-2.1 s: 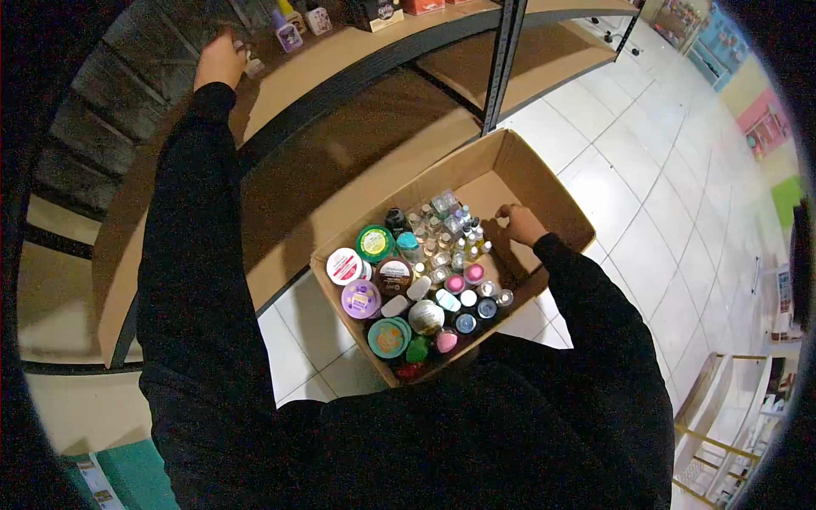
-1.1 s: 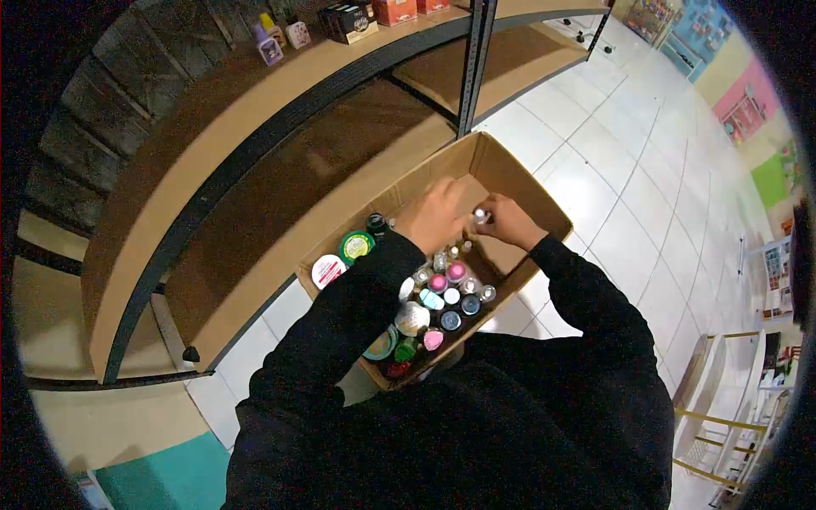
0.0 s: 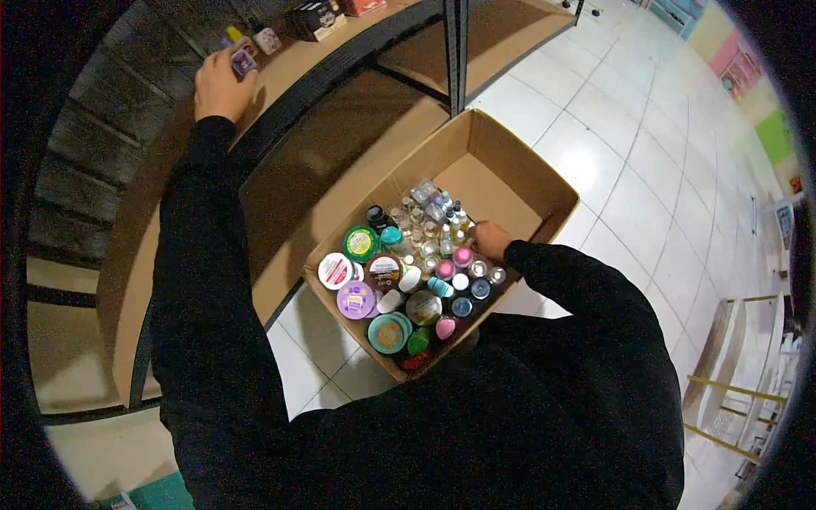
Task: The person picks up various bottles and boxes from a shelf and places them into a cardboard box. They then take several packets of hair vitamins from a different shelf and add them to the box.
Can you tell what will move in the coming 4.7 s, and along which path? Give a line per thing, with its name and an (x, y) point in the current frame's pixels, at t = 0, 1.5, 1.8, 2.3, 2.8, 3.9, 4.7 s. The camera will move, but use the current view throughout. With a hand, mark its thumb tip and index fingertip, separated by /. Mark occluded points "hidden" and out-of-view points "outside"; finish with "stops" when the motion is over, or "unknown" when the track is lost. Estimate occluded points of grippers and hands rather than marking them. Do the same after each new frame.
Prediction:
small purple bottle: (242, 60) (290, 16) (438, 153) (479, 231) (475, 233) hidden hidden
small pale bottle with dark cap: (265, 38) (265, 38) (265, 38) (265, 38) (265, 38) (268, 41) (424, 136)
left hand: (248, 68)/(230, 46) (298, 30)/(281, 23) (436, 167)/(426, 144) (427, 223)/(419, 201) (399, 207)/(392, 186) (257, 29)/(249, 20) (427, 133)/(416, 98)
right hand: (475, 245)/(476, 239) (467, 181)/(472, 171) (441, 162)/(444, 140) (487, 230)/(489, 222) (477, 238)/(481, 230) (480, 202)/(483, 189) (426, 169)/(428, 128)

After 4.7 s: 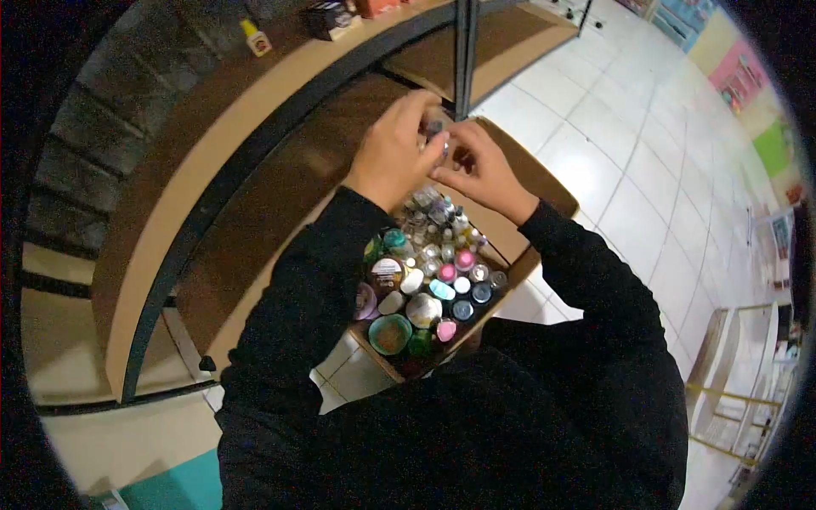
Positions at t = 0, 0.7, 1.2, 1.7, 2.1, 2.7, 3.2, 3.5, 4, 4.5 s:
small pale bottle with dark cap: (437, 138) (476, 240) (478, 248) (480, 241) hidden hidden hidden hidden hidden hidden
small bottle with yellow cap: (256, 40) (256, 40) (256, 40) (256, 40) (256, 38) (261, 17) (463, 175) (498, 212) (489, 241) (482, 245)
left hand: (443, 134)/(435, 100) (427, 219)/(424, 195) (371, 178)/(367, 154) (265, 45)/(249, 32) (246, 32)/(240, 17) (271, 19)/(263, 10) (457, 180)/(460, 150) (461, 214)/(454, 190) (438, 229)/(435, 205) (417, 203)/(413, 180)
right hand: (438, 170)/(441, 130) (479, 257)/(486, 248) (477, 262)/(482, 254) (482, 254)/(489, 244) (476, 219)/(487, 213) (470, 193)/(476, 187) (453, 187)/(451, 159) (492, 221)/(494, 208) (488, 242)/(493, 237) (478, 213)/(483, 198)

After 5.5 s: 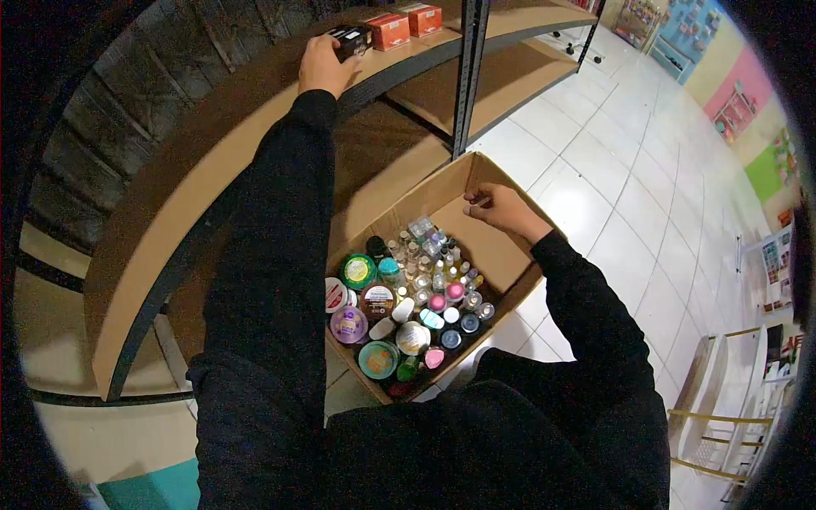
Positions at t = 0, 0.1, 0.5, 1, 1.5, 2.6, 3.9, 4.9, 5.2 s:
small black carton: (349, 42) (355, 38) (425, 74) (459, 224) (444, 212) (435, 219) stops
small black carton: (344, 48) (344, 48) (344, 48) (344, 48) (344, 48) (344, 48) (452, 134) (442, 215) (443, 213)
left hand: (355, 56)/(333, 43) (359, 49)/(336, 35) (420, 88)/(415, 60) (438, 245)/(434, 210) (380, 241)/(365, 219) (377, 224)/(372, 209) (429, 130)/(449, 107) (367, 76)/(362, 64) (348, 46)/(332, 24)
right hand: (466, 210)/(470, 199) (467, 212)/(473, 199) (481, 170)/(496, 133) (462, 233)/(465, 217) (441, 212)/(450, 206) (425, 115)/(427, 100) (445, 143)/(450, 118) (446, 216)/(455, 207) (458, 205)/(464, 192)

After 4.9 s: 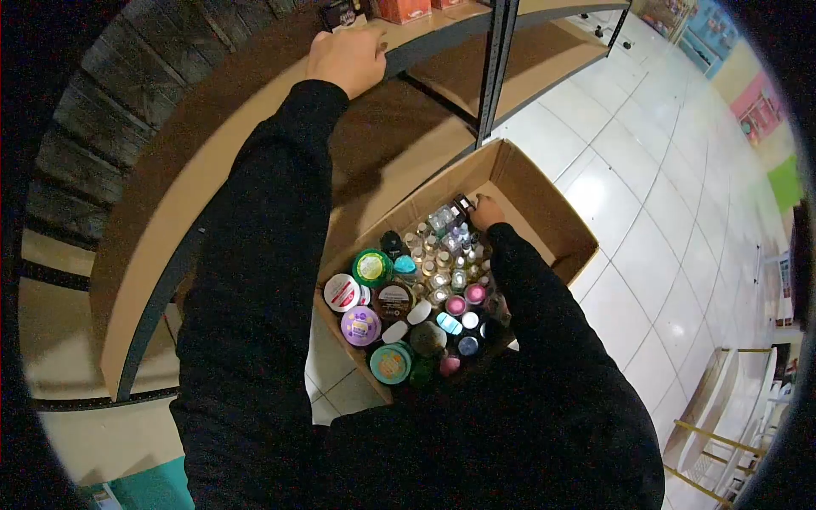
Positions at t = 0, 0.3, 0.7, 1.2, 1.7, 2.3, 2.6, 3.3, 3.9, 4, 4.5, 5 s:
small black carton: (340, 14) (340, 14) (358, 8) (404, 15) (493, 131) (473, 194) stops
small orange carton: (409, 9) (409, 9) (409, 9) (409, 9) (409, 9) (409, 9) (409, 9) outside (498, 87) (486, 115) (488, 191) (481, 192)
left hand: (380, 53)/(374, 40) (356, 19)/outside (332, 21)/(330, 5) (381, 22)/outside (453, 98)/(472, 58) (389, 59)/(370, 55) (390, 55)/(372, 54) (411, 15)/outside (469, 84)/(490, 62) (462, 117)/(480, 91) (430, 88)/(436, 57) (389, 23)/outside
right hand: (468, 207)/(478, 197) (482, 197)/(489, 183) (479, 180)/(482, 162) (481, 116)/(499, 88) (489, 141)/(499, 117) (473, 199)/(482, 192) (476, 195)/(488, 188) (497, 143)/(504, 126) (494, 107)/(507, 78) (493, 131)/(497, 109) (488, 198)/(496, 197) (486, 199)/(492, 198)

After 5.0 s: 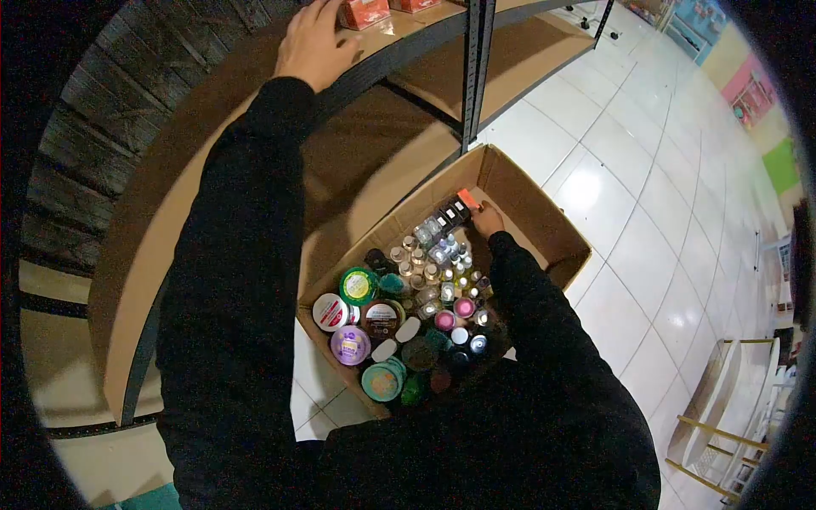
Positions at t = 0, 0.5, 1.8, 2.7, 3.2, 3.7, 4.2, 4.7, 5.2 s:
small orange carton: (366, 13) (381, 14) (475, 117) (477, 197) stops
small cream carton: hidden hidden (354, 12) (354, 12) (354, 12) (370, 2) (364, 7) (379, 4) (504, 134)
left hand: (351, 36)/outside (369, 18)/(358, 9) (479, 122)/(476, 57) (409, 236)/(392, 203) (404, 230)/(393, 207) (364, 20)/outside (349, 13)/outside (363, 4)/outside (489, 131)/(516, 103)
right hand: (473, 207)/(480, 205) (476, 192)/(489, 183) (467, 145)/(485, 115) (480, 207)/(491, 197) (482, 192)/(491, 181) (491, 154)/(495, 136) (502, 160)/(507, 141) (498, 154)/(505, 133) (493, 138)/(506, 114)

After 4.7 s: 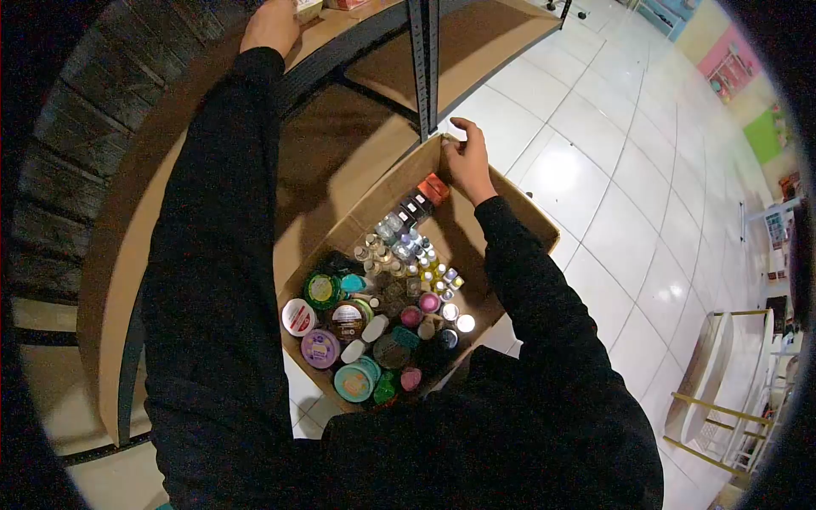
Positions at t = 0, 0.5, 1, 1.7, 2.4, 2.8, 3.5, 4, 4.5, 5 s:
small cream carton: (307, 8) (443, 121) (446, 176) (439, 177) (433, 183) stops
small orange carton: hidden hidden hidden hidden outside outside (430, 130) (396, 209) (380, 222) (380, 222)
left hand: (292, 9)/outside (427, 120)/(452, 87) (367, 219)/(364, 185) (366, 225)/(361, 183) (347, 173)/(342, 123) (309, 119)/(278, 72) (323, 157)/(303, 105) (349, 258)/(324, 230) (344, 262)/(327, 232) (259, 180)/(229, 138)
right hand: (449, 142)/(456, 120) (436, 127)/(447, 101) (455, 184)/(458, 177) (441, 187)/(444, 171) (352, 10)/outside outside (437, 114)/(456, 109) (397, 211)/(408, 198) (396, 117)/(413, 110) outside

